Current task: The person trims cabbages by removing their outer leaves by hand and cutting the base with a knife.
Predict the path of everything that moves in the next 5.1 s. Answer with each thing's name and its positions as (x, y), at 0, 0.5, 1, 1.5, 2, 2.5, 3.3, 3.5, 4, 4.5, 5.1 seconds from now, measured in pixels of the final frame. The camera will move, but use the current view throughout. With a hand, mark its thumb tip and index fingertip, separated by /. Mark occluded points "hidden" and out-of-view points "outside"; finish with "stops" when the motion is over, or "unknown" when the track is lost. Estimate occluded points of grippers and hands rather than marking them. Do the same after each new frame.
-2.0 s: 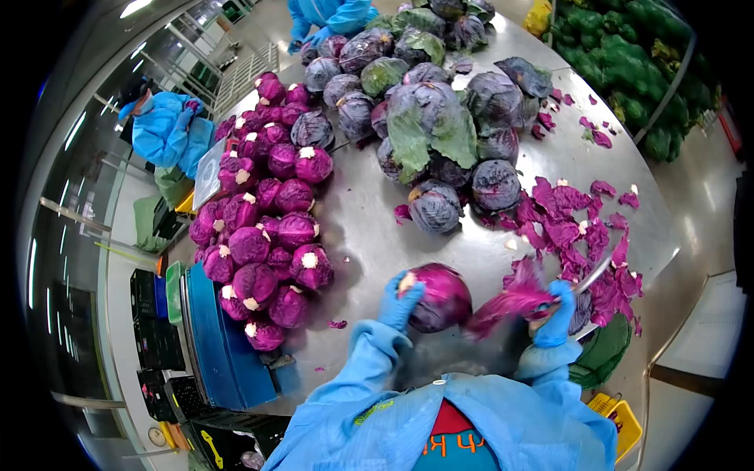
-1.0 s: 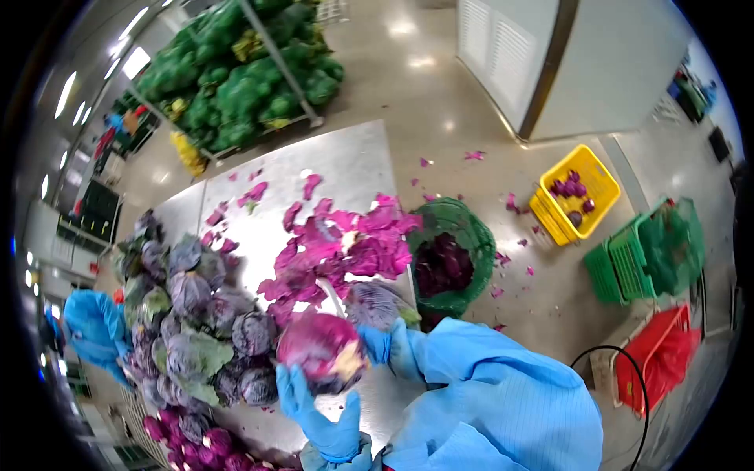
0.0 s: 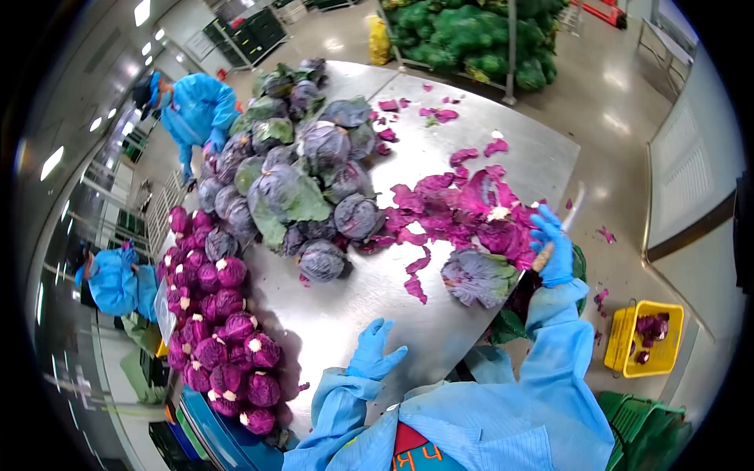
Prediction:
curved knife: (564, 224) (506, 156) (419, 193) (530, 248) (444, 222) (370, 256) (382, 127) (369, 94) hidden hidden (369, 255)
small red cabbage: (322, 260) (322, 260) (322, 260) (322, 260) (322, 260) (345, 276) (359, 324) stops
pile of purple leaves: (471, 214) (457, 212) (452, 230) (558, 297) hidden hidden hidden hidden hidden hidden hidden
veined grey-purple outer leaf: (478, 278) (478, 278) (459, 275) hidden hidden hidden hidden hidden hidden hidden hidden
round dark red cabbage: (357, 217) (357, 217) (357, 217) (357, 217) (357, 217) (357, 217) (357, 217) (357, 217) (357, 217) (357, 217) (369, 279)
cabbage with green outer leaves: (284, 200) (284, 200) (284, 200) (284, 200) (284, 200) (284, 200) (284, 200) (291, 196) (271, 194) (255, 234) (303, 296)
large grey-purple cabbage: (325, 145) (325, 145) (325, 145) (325, 145) (325, 145) (325, 145) (325, 145) (325, 145) (326, 148) (306, 209) (295, 200)
dark purple cabbage: (348, 181) (348, 181) (348, 181) (348, 181) (348, 181) (348, 181) (348, 181) (348, 181) (348, 181) (365, 253) (346, 225)
blue-grey cabbage leaf: (346, 113) (346, 113) (346, 113) (346, 113) (346, 113) (346, 113) (346, 113) (346, 113) (352, 117) (365, 180) (425, 212)
left hand: (405, 351)/(390, 323) (404, 298)/(387, 249) (451, 260)/(423, 214) (546, 339)/(553, 319) (326, 277)/(311, 276) (346, 279)/(329, 268) (255, 204)/(245, 198) (255, 170)/(245, 165) (325, 144)/(317, 129) (310, 194)/(299, 174) (284, 302)/(280, 291)
right hand: (548, 223)/(543, 211) (500, 174)/(502, 161) (437, 202)/(425, 189) (544, 261)/(525, 259) (435, 240)/(430, 236) (365, 272)/(363, 268) (382, 156)/(384, 140) (370, 115)/(373, 108) (348, 120)/(346, 119) (348, 170)/(343, 167) (357, 282)/(377, 253)

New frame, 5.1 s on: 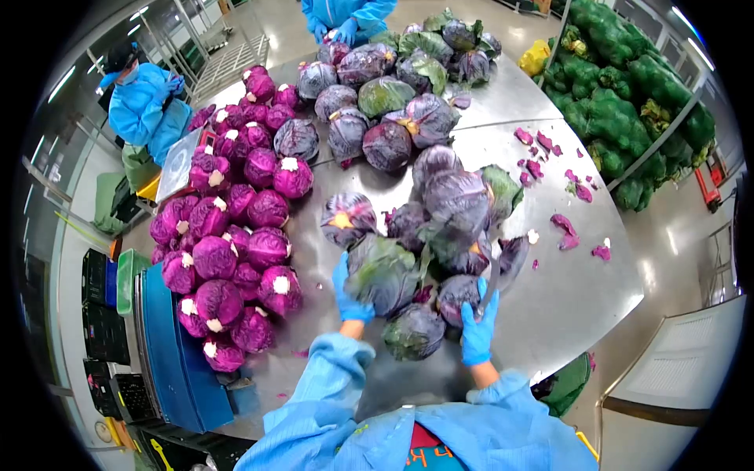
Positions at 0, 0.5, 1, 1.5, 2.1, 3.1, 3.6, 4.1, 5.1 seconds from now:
curved knife: (491, 286) (497, 272) (510, 282) (514, 304) (517, 327) (476, 366) (472, 346) (494, 345) (535, 389)
small red cabbage: (413, 332) (413, 332) (413, 332) (431, 331) (477, 348) (444, 346) (452, 340) (416, 363) (462, 348)
round dark red cabbage: (461, 299) (447, 269) stops
cabbage with green outer leaves: (383, 273) (396, 238) stops
small cabbage with orange stem: (349, 219) (324, 219) (352, 206) stops
left hand: (360, 267)/(357, 249) (328, 224)/(310, 209) (342, 200)/(324, 189) (426, 349)/(424, 313) (489, 374)/(488, 339) (458, 375)/(440, 324) (465, 368)/(447, 321) (425, 390)/(407, 344) (475, 369)/(458, 333)
right hand: (466, 305)/(495, 287) (476, 284)/(488, 262) (494, 294)/(500, 281) (434, 361)/(458, 317) (507, 342)/(512, 342) (473, 381)/(477, 367) (473, 364)/(477, 358) (477, 360)/(473, 358) (541, 382)/(549, 369)

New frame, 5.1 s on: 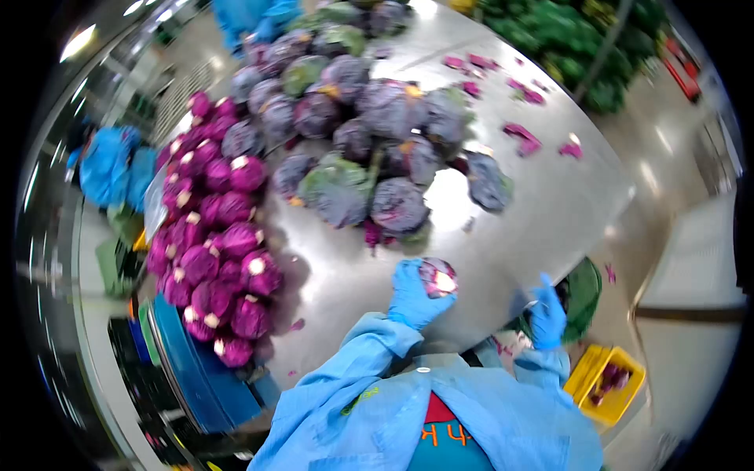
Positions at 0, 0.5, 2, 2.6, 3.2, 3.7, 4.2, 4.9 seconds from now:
curved knife: (530, 306) (448, 267) (445, 259) (469, 236) (468, 250) (442, 251) (461, 252) (487, 254)
small red cabbage: (435, 279) (429, 275) (435, 263) (430, 273) (437, 271) (439, 265) (439, 262) (408, 277)
left hand: (450, 296)/(419, 262) (445, 296)/(412, 250) (453, 284)/(420, 239) (441, 296)/(413, 251) (438, 285)/(428, 253) (456, 282)/(420, 239) (458, 279)/(421, 236) (425, 299)/(389, 258)
right hand: (534, 298)/(540, 281) (454, 281)/(456, 262) (451, 272)/(454, 244) (470, 244)/(472, 249) (477, 266)/(479, 250) (449, 264)/(451, 241) (447, 251)/(443, 236) (484, 235)/(484, 241)

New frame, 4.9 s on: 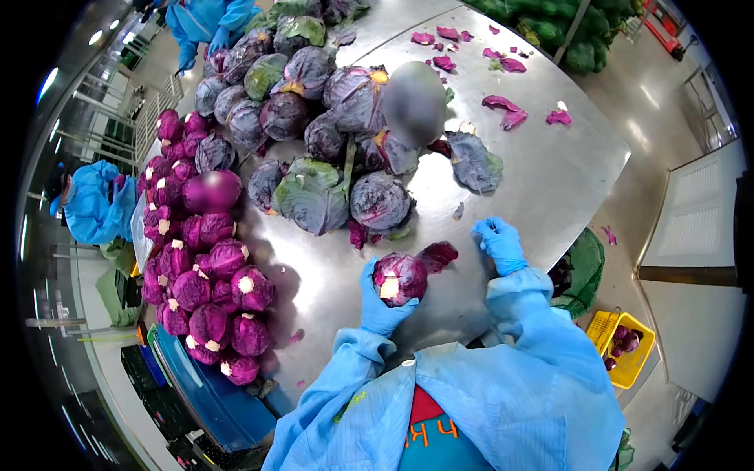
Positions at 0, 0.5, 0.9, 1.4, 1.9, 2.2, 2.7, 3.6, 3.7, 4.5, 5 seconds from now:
curved knife: (481, 241) (451, 218) (443, 256) (461, 237) (433, 245) (424, 243) (425, 243) (427, 244) (427, 244) (453, 264) (452, 263)
small red cabbage: (399, 279) (414, 280) (421, 280) (421, 284) (420, 283) (421, 280) (399, 283) (404, 282) (408, 282) (424, 270) (443, 268)
left hand: (420, 300)/(376, 261) (427, 306)/(400, 258) (438, 298)/(407, 262) (438, 303)/(405, 265) (434, 301)/(406, 262) (435, 301)/(408, 260) (413, 309)/(375, 264) (416, 309)/(386, 260) (417, 306)/(391, 260) (437, 288)/(407, 247) (451, 279)/(429, 239)
right hand: (476, 223)/(476, 228) (457, 236)/(464, 231) (439, 279)/(449, 277) (471, 259)/(477, 256) (431, 274)/(438, 262) (439, 264)/(444, 259) (466, 245)/(468, 233) (445, 254)/(452, 244) (419, 269)/(425, 264) (439, 272)/(446, 258) (442, 304)/(437, 287)

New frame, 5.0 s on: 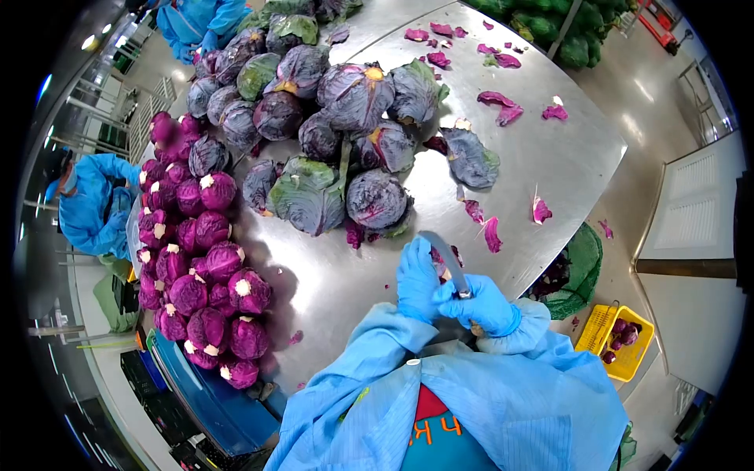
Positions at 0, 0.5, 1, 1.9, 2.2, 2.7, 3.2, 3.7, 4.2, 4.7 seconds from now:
curved knife: (451, 261) (463, 221) (431, 262) (436, 250) (446, 233) (500, 232) (429, 272) (465, 293) (419, 291) (468, 318)
small red cabbage: (442, 266) (430, 258) (428, 265) (435, 269) (432, 280) (419, 290) (417, 291) (416, 297) (416, 297) (416, 288)
left hand: (450, 277)/(428, 238) (456, 279)/(397, 252) (445, 283)/(406, 243) (450, 286)/(414, 244) (440, 305)/(421, 250) (434, 314)/(409, 271) (421, 288)/(397, 266) (421, 297)/(401, 271) (425, 301)/(410, 267) (416, 276)/(406, 254)
right hand: (442, 303)/(437, 286) (453, 238)/(458, 244) (445, 275)/(458, 279) (441, 262)/(440, 245) (445, 252)/(455, 252) (482, 253)/(489, 237) (428, 278)/(429, 270) (450, 298)/(451, 280) (433, 317)/(429, 298) (464, 314)/(473, 307)

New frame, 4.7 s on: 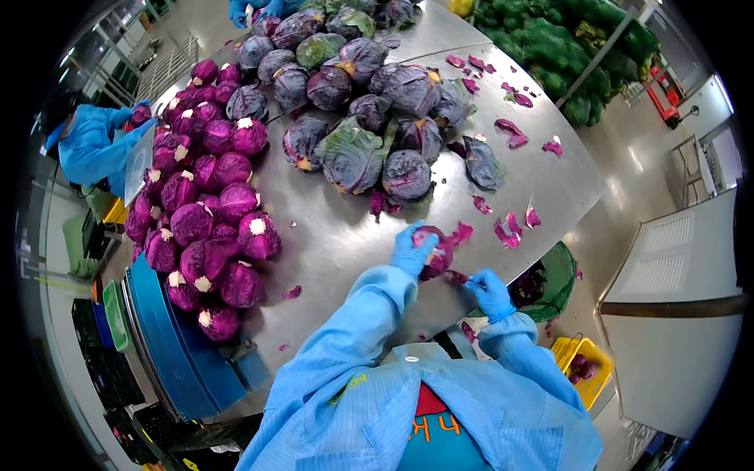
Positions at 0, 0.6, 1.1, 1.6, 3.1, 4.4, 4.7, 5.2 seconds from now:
curved knife: (469, 290) (466, 242) (486, 267) (423, 273) hidden (408, 254) (402, 281) (401, 283)
small red cabbage: (431, 252) (439, 256) (430, 253) (388, 293) (365, 294) (381, 285) (389, 284) (397, 283)
left hand: (436, 238)/(427, 222) (445, 277)/(418, 241) (445, 271)/(411, 229) (383, 313)/(383, 261) (345, 293)/(362, 280) (397, 298)/(361, 265) (411, 295)/(373, 263) (414, 302)/(376, 264)
right hand: (466, 285)/(474, 280) (449, 266)/(457, 258) (471, 271)/(469, 273) (410, 277)/(412, 263) (468, 257)/(473, 253) (411, 273)/(408, 275) (410, 290)/(418, 298) (411, 290)/(419, 299)

